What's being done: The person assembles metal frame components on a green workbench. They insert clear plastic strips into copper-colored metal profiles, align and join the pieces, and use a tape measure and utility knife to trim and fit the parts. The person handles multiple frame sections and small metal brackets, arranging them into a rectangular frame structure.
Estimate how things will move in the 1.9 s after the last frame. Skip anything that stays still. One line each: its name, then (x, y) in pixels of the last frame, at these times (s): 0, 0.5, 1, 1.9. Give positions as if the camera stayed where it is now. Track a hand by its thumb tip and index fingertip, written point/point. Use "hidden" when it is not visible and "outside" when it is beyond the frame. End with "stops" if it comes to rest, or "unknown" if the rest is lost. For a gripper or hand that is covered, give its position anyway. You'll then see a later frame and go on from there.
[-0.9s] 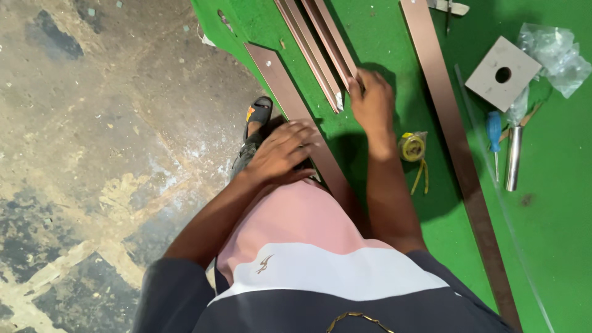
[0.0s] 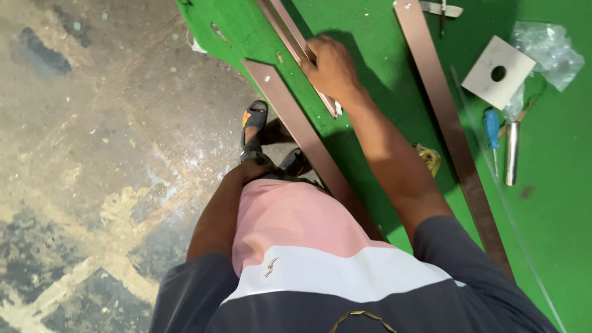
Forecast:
short copper-colored metal profile: (360, 111) (378, 141) stops
short copper-colored metal profile: (298, 48) hidden hidden (311, 33)
left hand: (273, 171)/(271, 170) (272, 169)/(270, 168) (270, 169)/(268, 165) (288, 82)/(231, 59)

